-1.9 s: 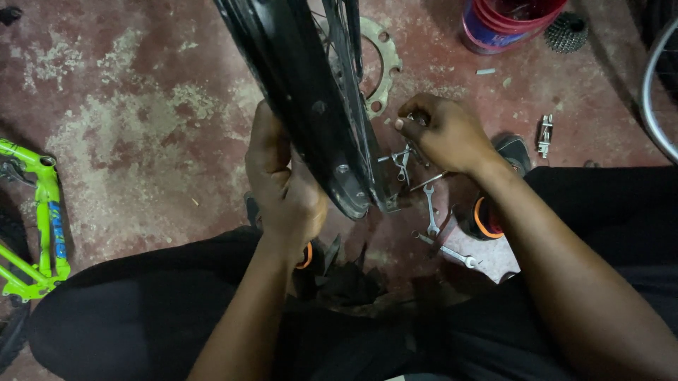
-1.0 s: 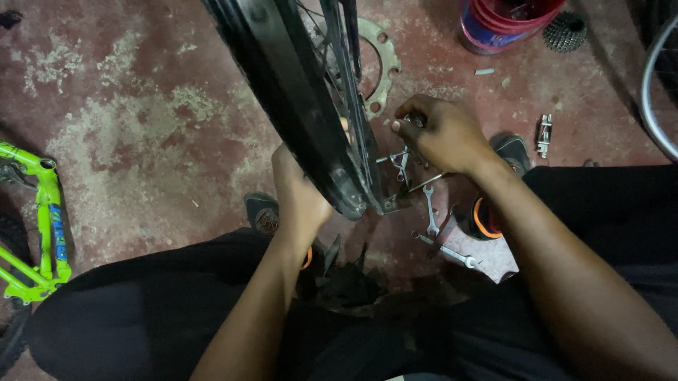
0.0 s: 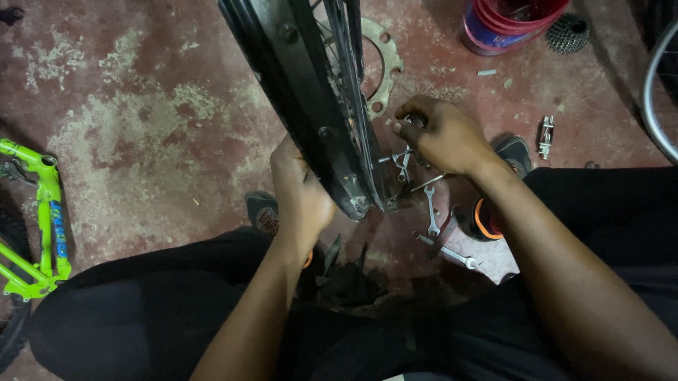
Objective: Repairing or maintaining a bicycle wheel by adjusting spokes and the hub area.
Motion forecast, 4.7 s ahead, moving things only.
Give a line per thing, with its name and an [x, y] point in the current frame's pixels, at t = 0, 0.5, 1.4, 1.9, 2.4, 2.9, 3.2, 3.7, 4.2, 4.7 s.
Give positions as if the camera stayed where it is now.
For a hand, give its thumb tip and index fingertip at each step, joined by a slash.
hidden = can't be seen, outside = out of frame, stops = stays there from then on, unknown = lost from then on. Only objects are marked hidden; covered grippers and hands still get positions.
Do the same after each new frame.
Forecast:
black bicycle wheel without tire: [309, 95] [311, 91] [307, 87] [301, 82] [302, 80] [299, 82] [303, 84] [307, 94] [351, 104] [370, 123]
round silver spoke wrench: [408, 121] [394, 126] [372, 156] [375, 159] [374, 167] [389, 136] [394, 132] [394, 132] [402, 127] [423, 123]
left hand: [328, 143]/[349, 141] [320, 133]/[318, 100] [303, 152]/[299, 133] [309, 155]/[306, 136] [312, 156]/[308, 136] [316, 141]/[308, 99] [314, 145]/[306, 102] [340, 133]/[332, 110] [329, 124]/[319, 113] [334, 135]/[336, 127]
right hand: [400, 131]/[397, 121] [395, 140]/[392, 117] [376, 172]/[371, 150] [375, 169]/[370, 156] [376, 169]/[376, 157] [396, 134]/[391, 124] [406, 134]/[398, 119] [399, 131]/[397, 119] [404, 131]/[401, 115] [426, 126]/[423, 106]

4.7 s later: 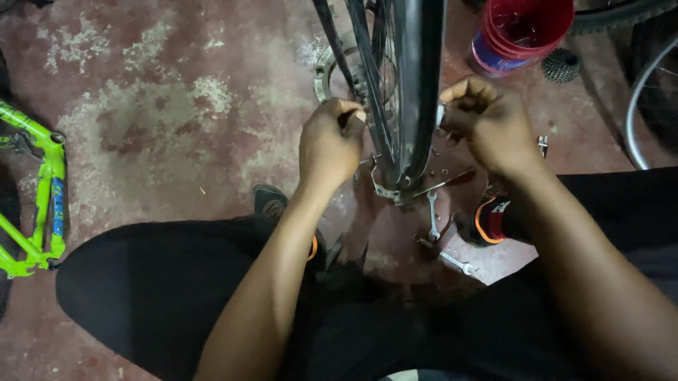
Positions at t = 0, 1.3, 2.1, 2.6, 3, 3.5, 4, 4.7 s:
black bicycle wheel without tire: [411, 85] [400, 74] stops
round silver spoke wrench: [440, 114] [455, 131] [448, 146] [457, 150] [457, 161] [454, 165] [450, 157] [447, 158]
left hand: [359, 116]/[359, 111] [341, 141]/[328, 142] [419, 179]/[418, 199] [427, 179]/[423, 190] [444, 190]/[443, 191] [451, 186]/[441, 196] [441, 176]/[439, 184] [438, 175]/[435, 179]
right hand: [442, 117]/[441, 98] [447, 127]/[449, 118] [442, 140]/[448, 123] [453, 141]/[457, 128] [452, 151]/[460, 136] [455, 151]/[456, 142] [465, 153]/[455, 134] [464, 162]/[475, 159]

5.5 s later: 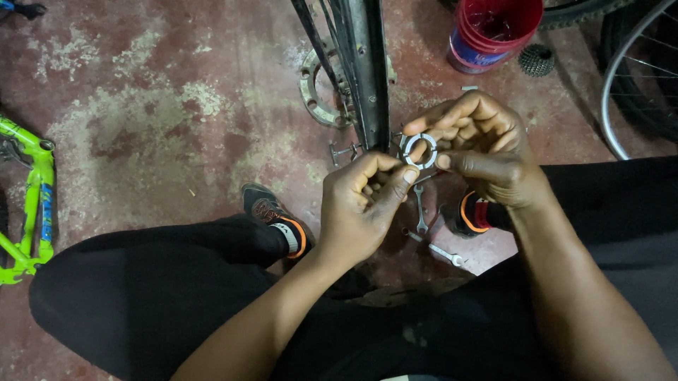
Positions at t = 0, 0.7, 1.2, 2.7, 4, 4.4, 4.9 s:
black bicycle wheel without tire: [367, 74] [367, 74] [367, 74] [345, 77] [332, 77] stops
round silver spoke wrench: [420, 151] [420, 149] [419, 150] [409, 100] [405, 115] stops
left hand: [411, 177]/[408, 179] [407, 177]/[405, 172] [407, 177]/[406, 171] [340, 145]/[354, 144] [343, 141]/[359, 135] [344, 141]/[358, 130] [348, 140]/[362, 139]
right hand: [442, 161]/[449, 128] [440, 160]/[455, 134] [441, 161]/[450, 134] [402, 97]/[399, 89] [404, 112]/[398, 99] [401, 112]/[400, 102] [396, 113]/[395, 105]

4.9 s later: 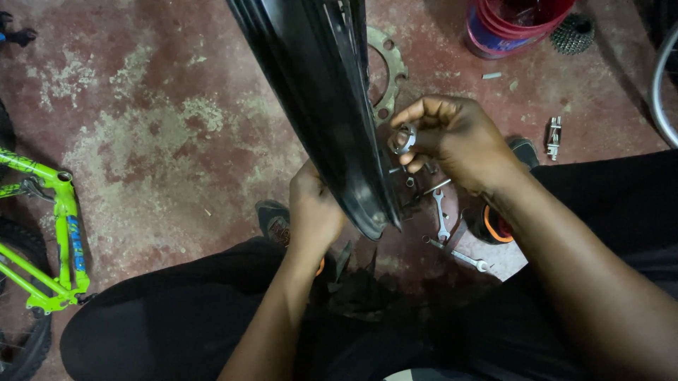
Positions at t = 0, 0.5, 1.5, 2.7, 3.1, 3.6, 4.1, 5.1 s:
black bicycle wheel without tire: [320, 106] [313, 105] [300, 108] [301, 107] [306, 107] hidden hidden hidden
round silver spoke wrench: [403, 139] [403, 138] [408, 130] [404, 133] [404, 133] [406, 133] [410, 135] [398, 164]
left hand: [345, 169]/[359, 167] [346, 175]/[359, 173] [333, 173]/[336, 171] [355, 181]/[354, 175] [359, 182]/[356, 176] unknown
right hand: [394, 135]/[394, 123] [395, 134]/[394, 122] [399, 125]/[401, 114] [397, 129]/[398, 118] [397, 130]/[398, 118] [396, 131]/[399, 119] [402, 131]/[404, 120] [405, 162]/[394, 149]

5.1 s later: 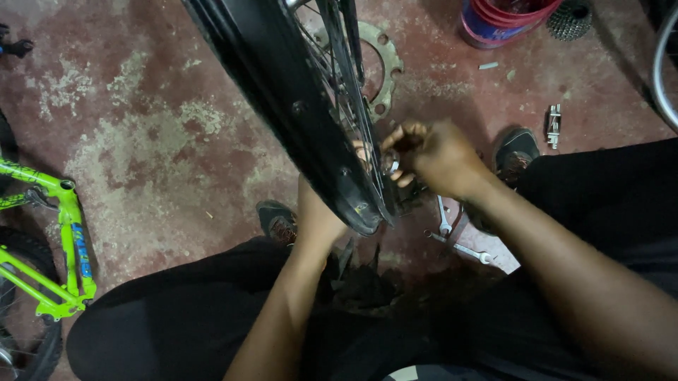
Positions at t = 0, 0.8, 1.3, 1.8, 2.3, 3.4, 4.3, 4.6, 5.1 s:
black bicycle wheel without tire: hidden hidden [281, 100] [271, 97] [285, 94] [308, 96] [305, 98] [304, 98] [314, 97]
round silver spoke wrench: [390, 162] [386, 171] [380, 176] [380, 175] [378, 177] [381, 177] [377, 174] [378, 174] [383, 171]
right hand: [397, 159]/[385, 146] [393, 167]/[378, 156] [386, 168]/[378, 162] [384, 177]/[376, 161] [398, 176]/[374, 166] [393, 188]/[380, 168] [377, 186]/[377, 168] [378, 184]/[374, 166] [372, 184]/[370, 162]

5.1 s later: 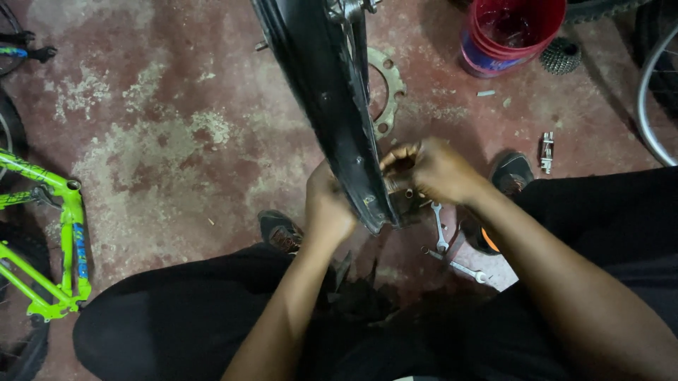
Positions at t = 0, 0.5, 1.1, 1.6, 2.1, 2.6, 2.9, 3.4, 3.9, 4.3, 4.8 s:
black bicycle wheel without tire: [331, 106] [332, 106] [330, 109] [328, 108] [336, 106] [338, 107] [342, 106] [351, 104] [356, 105] [357, 105] [345, 112]
round silver spoke wrench: [388, 181] [390, 170] [393, 156] [396, 145] [396, 145] [392, 150] [392, 150] hidden hidden hidden [404, 120]
left hand: [371, 175]/[372, 173] [373, 176]/[372, 174] [340, 160]/[346, 148] [364, 166]/[351, 144] [355, 159]/[339, 149] [353, 151]/[344, 149] [351, 154]/[341, 145] [340, 157]/[344, 148] [341, 155]/[345, 147] [332, 143]/[343, 144] [325, 133]/[329, 123]
right hand: [376, 192]/[375, 172] [392, 191]/[383, 173] [387, 166]/[397, 162] [392, 156]/[399, 140] [393, 157]/[397, 142] [394, 160]/[395, 139] [390, 164]/[390, 143] [397, 166]/[389, 148] [403, 168]/[387, 148] [405, 165]/[392, 143] [402, 132]/[413, 112]

